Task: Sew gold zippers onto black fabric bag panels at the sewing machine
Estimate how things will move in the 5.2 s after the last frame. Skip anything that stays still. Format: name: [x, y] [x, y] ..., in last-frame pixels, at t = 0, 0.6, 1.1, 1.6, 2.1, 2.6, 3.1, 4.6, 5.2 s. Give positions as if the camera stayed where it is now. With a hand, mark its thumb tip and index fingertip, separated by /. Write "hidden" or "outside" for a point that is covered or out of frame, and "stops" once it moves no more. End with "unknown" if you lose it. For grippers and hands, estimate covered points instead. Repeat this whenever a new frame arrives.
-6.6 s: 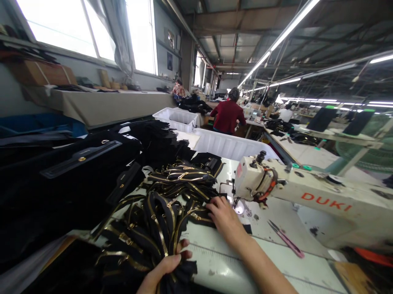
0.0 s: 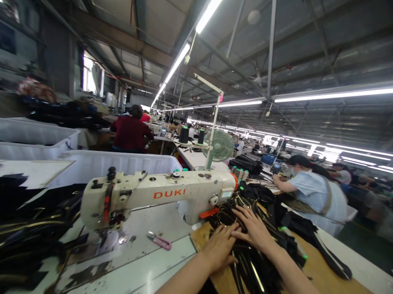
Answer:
bunch of black and gold zippers: [31, 235] [31, 235] outside outside outside outside hidden outside outside
right hand: [232, 229]/[231, 209] outside outside outside outside outside outside outside outside

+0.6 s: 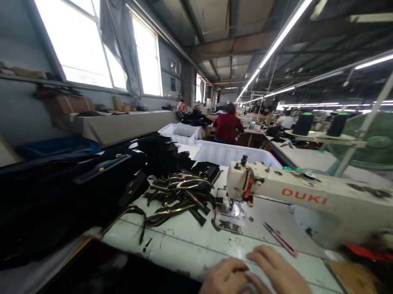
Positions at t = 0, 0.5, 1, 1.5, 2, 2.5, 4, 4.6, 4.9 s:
bunch of black and gold zippers: [177, 196] [164, 204] [166, 213] [171, 209] [169, 216] [160, 224] [168, 223] [167, 219] [165, 221]
right hand: [257, 273]/[251, 265] [186, 209]/[181, 209] [193, 193]/[192, 197] [193, 214]/[190, 215] [200, 219]/[200, 214] [189, 234]/[190, 228] [195, 216]/[198, 207] [197, 218]/[199, 211] [196, 211]/[192, 210]

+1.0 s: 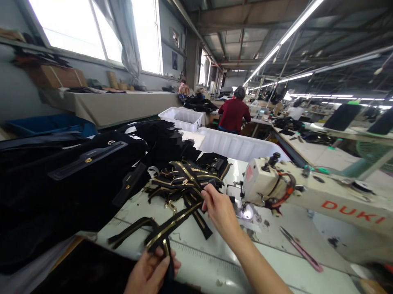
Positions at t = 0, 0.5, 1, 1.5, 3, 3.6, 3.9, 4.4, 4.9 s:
bunch of black and gold zippers: [171, 220] [175, 214] [174, 221] [163, 233] [173, 229] [172, 226] [169, 230] [171, 228] [165, 229]
left hand: [174, 249]/[163, 247] [192, 233]/[196, 236] [184, 232]/[185, 235] [178, 230]/[179, 229] [196, 236]/[197, 237] [191, 238]/[190, 241] [190, 242]/[192, 244] [193, 237]/[192, 241] [189, 240]/[187, 239]
right hand: [203, 193]/[201, 197] [202, 217]/[198, 217] [209, 221]/[208, 216] [199, 246]/[200, 238] [203, 218]/[206, 208] [207, 222]/[209, 214] [204, 212]/[200, 211] [228, 213]/[225, 214] [221, 207]/[218, 207]

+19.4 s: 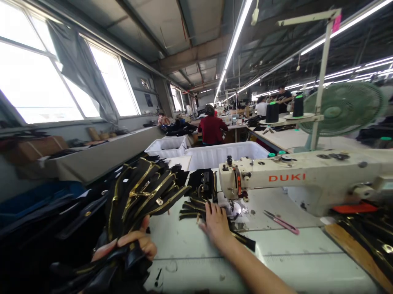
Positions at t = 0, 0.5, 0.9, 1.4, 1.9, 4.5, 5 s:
bunch of black and gold zippers: hidden hidden outside outside outside [382, 231] hidden
black zipper with gold teeth: [236, 236] hidden hidden hidden hidden [223, 233] [201, 240]

